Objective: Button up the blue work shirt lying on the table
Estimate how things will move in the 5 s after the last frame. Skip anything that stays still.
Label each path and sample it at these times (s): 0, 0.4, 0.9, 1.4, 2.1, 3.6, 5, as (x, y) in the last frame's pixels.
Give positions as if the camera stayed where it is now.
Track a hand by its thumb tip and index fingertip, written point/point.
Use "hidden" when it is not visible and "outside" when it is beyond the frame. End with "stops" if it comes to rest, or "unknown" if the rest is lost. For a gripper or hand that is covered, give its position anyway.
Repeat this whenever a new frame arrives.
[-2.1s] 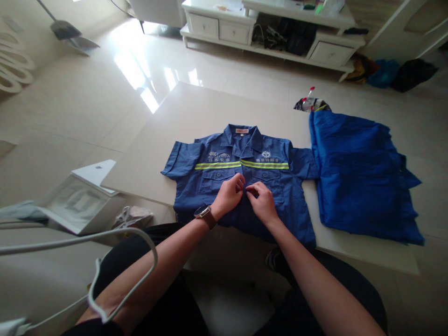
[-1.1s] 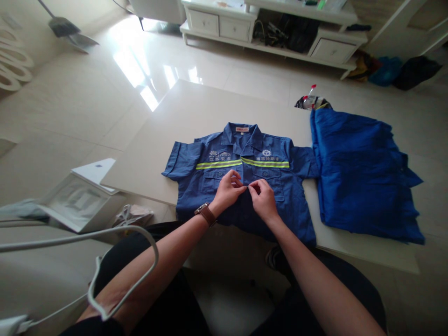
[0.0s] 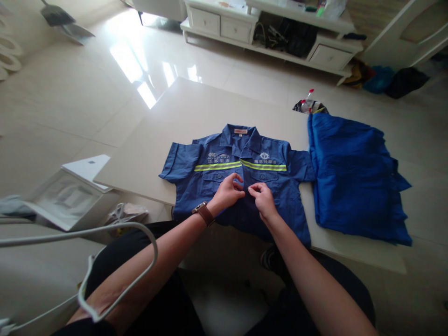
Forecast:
blue work shirt with reflective stripe: (241, 183) (240, 182) (239, 182) (237, 184) (238, 189) (242, 191) (241, 193)
left hand: (244, 195)/(242, 183) (242, 195)/(241, 183) (241, 197)/(242, 185) (230, 190)/(237, 179) (232, 194)/(234, 196) (240, 186)/(244, 186) (243, 188)/(243, 185)
right hand: (248, 187)/(249, 190) (249, 187)/(249, 189) (247, 190)/(248, 193) (242, 194)/(238, 185) (239, 198)/(238, 196) (246, 198)/(249, 180) (248, 189)/(248, 185)

